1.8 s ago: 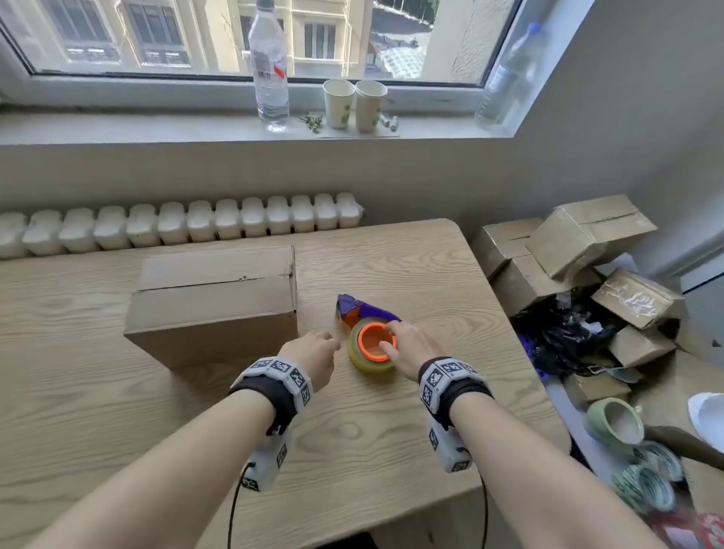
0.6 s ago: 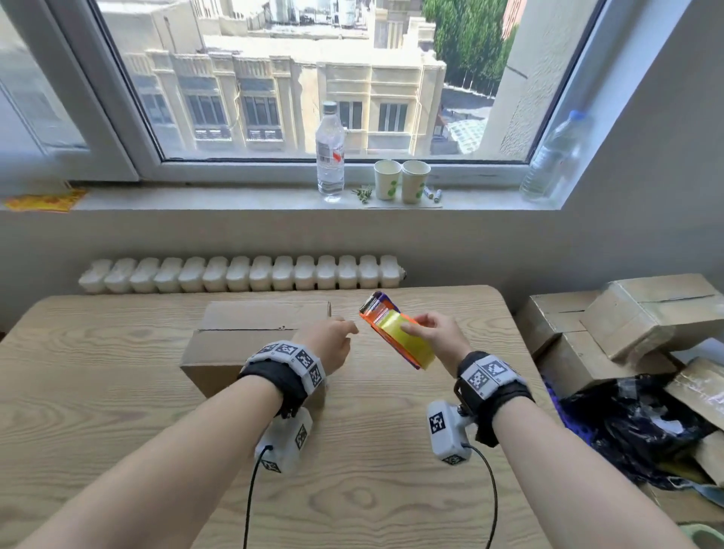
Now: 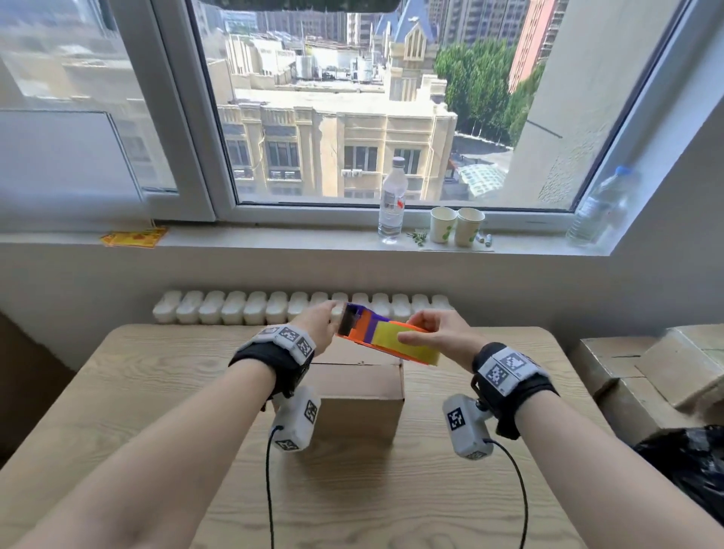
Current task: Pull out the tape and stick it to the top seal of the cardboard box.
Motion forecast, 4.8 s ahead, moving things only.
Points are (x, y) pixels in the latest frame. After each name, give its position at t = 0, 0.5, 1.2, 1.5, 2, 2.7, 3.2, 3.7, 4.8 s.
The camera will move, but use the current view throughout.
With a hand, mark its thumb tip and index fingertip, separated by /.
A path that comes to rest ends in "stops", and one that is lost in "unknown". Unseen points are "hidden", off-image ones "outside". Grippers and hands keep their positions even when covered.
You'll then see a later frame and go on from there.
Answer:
orange and purple tape dispenser with tape roll: (390, 335) (351, 331) (357, 328) (353, 334) (404, 325) (454, 349) (440, 374) (432, 378) (422, 387)
left hand: (334, 321)/(335, 301) (304, 315)/(305, 317) (295, 302)/(297, 307) (298, 301)/(295, 302) (292, 281)/(289, 282) (284, 312)/(280, 316) (265, 347)/(262, 350) (263, 359)/(260, 362) (279, 365)/(271, 366)
right hand: (397, 336)/(404, 332) (356, 331)/(364, 326) (350, 323)/(366, 323) (356, 315)/(371, 320) (389, 293)/(405, 306) (433, 321)/(447, 329) (417, 348)/(441, 353) (407, 356)/(431, 361) (399, 359)/(426, 369)

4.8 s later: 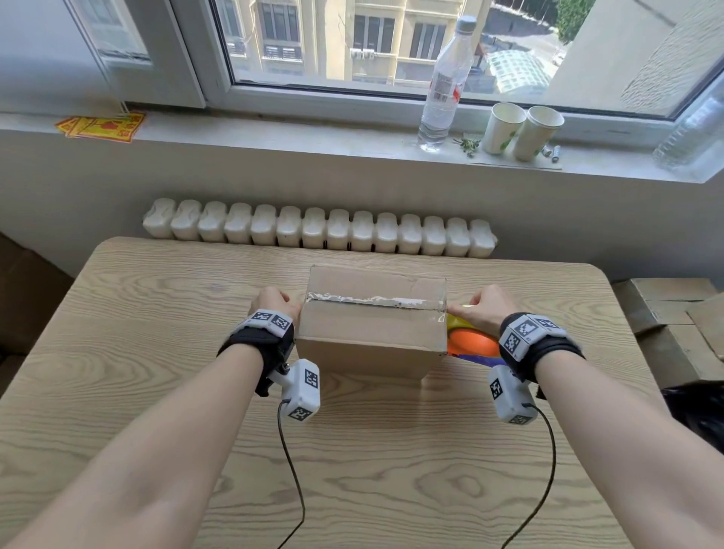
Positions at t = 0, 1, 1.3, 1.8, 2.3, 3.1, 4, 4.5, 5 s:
orange and purple tape dispenser with tape roll: (471, 341) (469, 344) (470, 345) (458, 346) (468, 346) (518, 362) (524, 360) (516, 351) (532, 324)
left hand: (299, 302)/(290, 302) (393, 342)/(379, 296) (426, 348)/(409, 299) (442, 354)/(428, 301) (434, 363)/(434, 309) (446, 362)/(441, 311) (438, 356)/(447, 313) (433, 356)/(448, 312) (432, 359)/(444, 322)
right hand: (443, 305)/(478, 320) (440, 307)/(467, 331) (444, 308)/(473, 327) (440, 313)/(465, 329) (458, 317)/(460, 330) (508, 331)/(511, 339) (525, 331)/(554, 347) (516, 330)/(552, 346) (541, 302)/(568, 324)

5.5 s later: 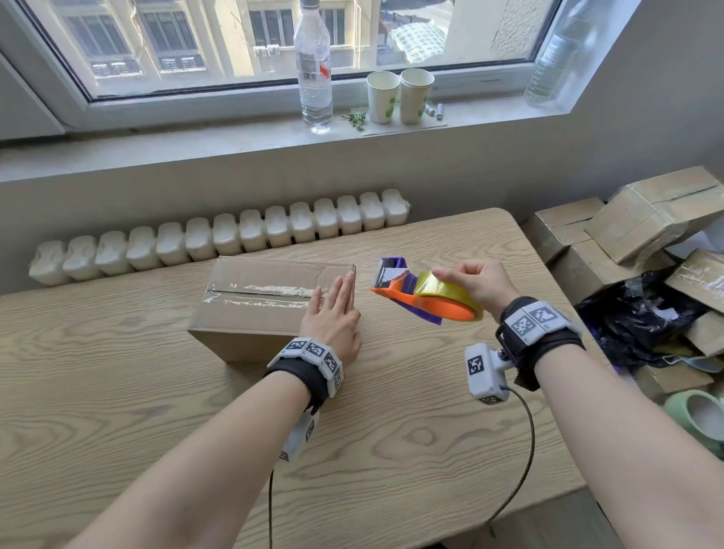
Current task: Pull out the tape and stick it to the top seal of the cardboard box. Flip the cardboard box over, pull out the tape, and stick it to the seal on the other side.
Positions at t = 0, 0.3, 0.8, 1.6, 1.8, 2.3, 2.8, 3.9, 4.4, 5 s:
brown cardboard box: (274, 309) (273, 310) (285, 290) (305, 289) stops
orange and purple tape dispenser with tape roll: (431, 294) (433, 298) (428, 288) (367, 275) (357, 275) (358, 270) (392, 265) (402, 331) stops
left hand: (359, 329)/(355, 316) (356, 327)/(342, 279) (313, 334)/(331, 294) (297, 254)/(321, 241) (306, 261)/(314, 262) (285, 268)/(300, 260) (273, 256)/(272, 260) (263, 320)/(251, 332) (271, 322)/(256, 334) (296, 358)/(305, 315)
right hand: (432, 270)/(460, 283) (432, 271)/(458, 283) (427, 259)/(449, 273) (353, 247)/(382, 254) (338, 250)/(371, 253) (332, 247)/(378, 242) (362, 236)/(403, 239) (369, 314)/(410, 295) (369, 313)/(410, 300) (368, 312)/(411, 306)

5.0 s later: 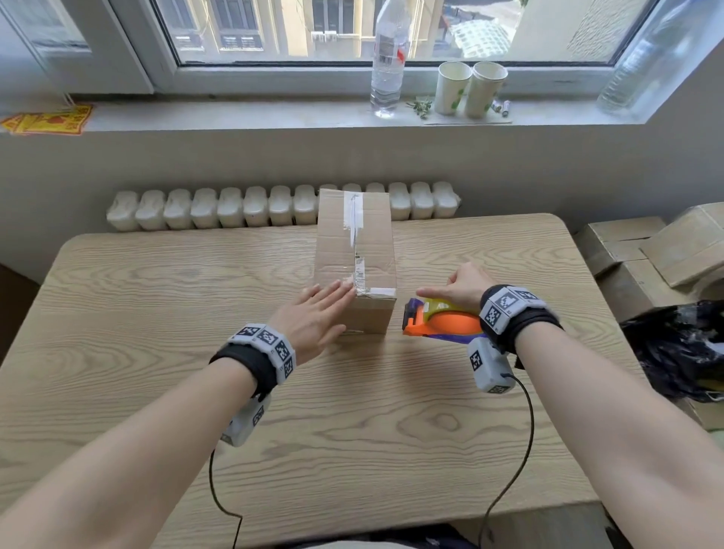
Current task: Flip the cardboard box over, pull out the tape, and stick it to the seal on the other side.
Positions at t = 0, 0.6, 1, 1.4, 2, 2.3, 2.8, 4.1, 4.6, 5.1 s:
orange and purple tape dispenser with tape roll: (445, 319) (462, 313) (491, 311) (524, 315) (542, 312) (527, 308) (517, 297) (433, 317) (422, 331) (402, 345)
left hand: (345, 323)/(355, 286) (396, 321)/(398, 284) (398, 329)/(406, 285) (395, 329)/(405, 284) (401, 329)/(406, 286) (402, 327)/(407, 283) (398, 327)/(407, 283) (343, 321)/(338, 280) (333, 322)/(340, 282) (331, 321)/(326, 277)
right hand: (414, 292)/(459, 292) (426, 286)/(456, 297) (445, 294)/(480, 299) (477, 292)/(502, 309) (489, 278)/(522, 288) (483, 277)/(494, 288) (473, 270)/(508, 287) (425, 318)/(440, 326) (414, 364)/(427, 359) (423, 306)/(425, 286)

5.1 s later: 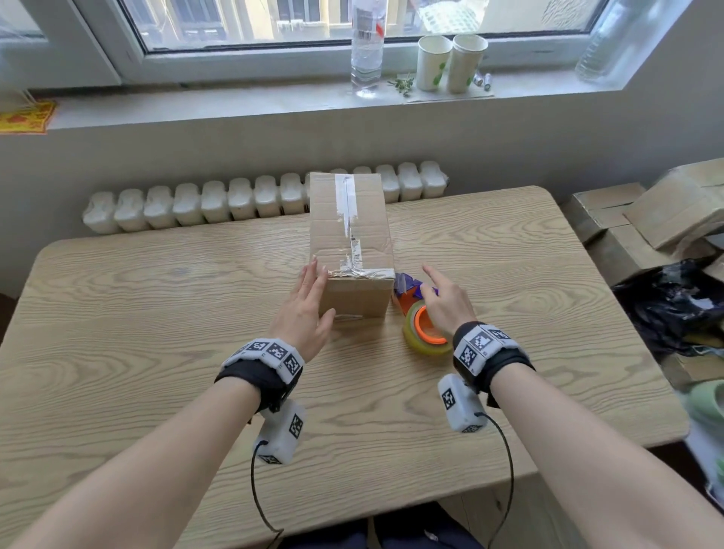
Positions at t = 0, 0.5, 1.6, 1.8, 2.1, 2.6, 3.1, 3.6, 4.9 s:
brown cardboard box: (352, 246) (352, 246) (352, 246) (352, 246) (352, 246) (352, 246) (352, 246) (342, 246) (321, 261)
left hand: (333, 306)/(324, 262) (326, 310)/(313, 270) (302, 285)/(317, 282) (310, 282)/(318, 277) (319, 278)/(315, 282) (319, 276)/(315, 281) (319, 274)/(313, 277) (325, 297)/(317, 298) (278, 259)/(276, 230)
right hand: (424, 283)/(423, 263) (393, 310)/(396, 270) (421, 285)/(391, 277) (397, 285)/(390, 278) (392, 281)/(392, 278) (401, 301)/(376, 270) (366, 296)/(343, 272) (372, 295)/(355, 262) (358, 301)/(339, 259)

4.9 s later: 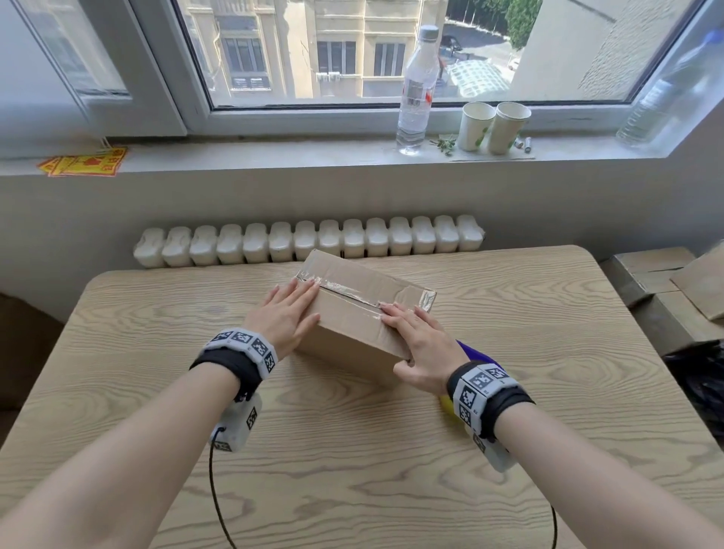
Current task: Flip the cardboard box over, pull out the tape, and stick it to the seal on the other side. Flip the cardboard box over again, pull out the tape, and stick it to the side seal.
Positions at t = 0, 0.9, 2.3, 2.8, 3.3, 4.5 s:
brown cardboard box: (360, 315) (364, 307) (386, 303) stops
orange and purple tape dispenser with tape roll: (469, 362) (469, 362) (472, 369) (499, 301) (452, 301) (471, 318)
left hand: (318, 311)/(318, 281) (336, 358)/(331, 324) (364, 343)/(386, 327) (385, 292)/(398, 281) (395, 273)/(402, 271) (357, 271)/(357, 275)
right hand: (397, 362)/(380, 315) (353, 368)/(357, 315) (447, 394)/(462, 394) (491, 298)/(501, 311) (438, 298)/(450, 289) (465, 276)/(481, 284)

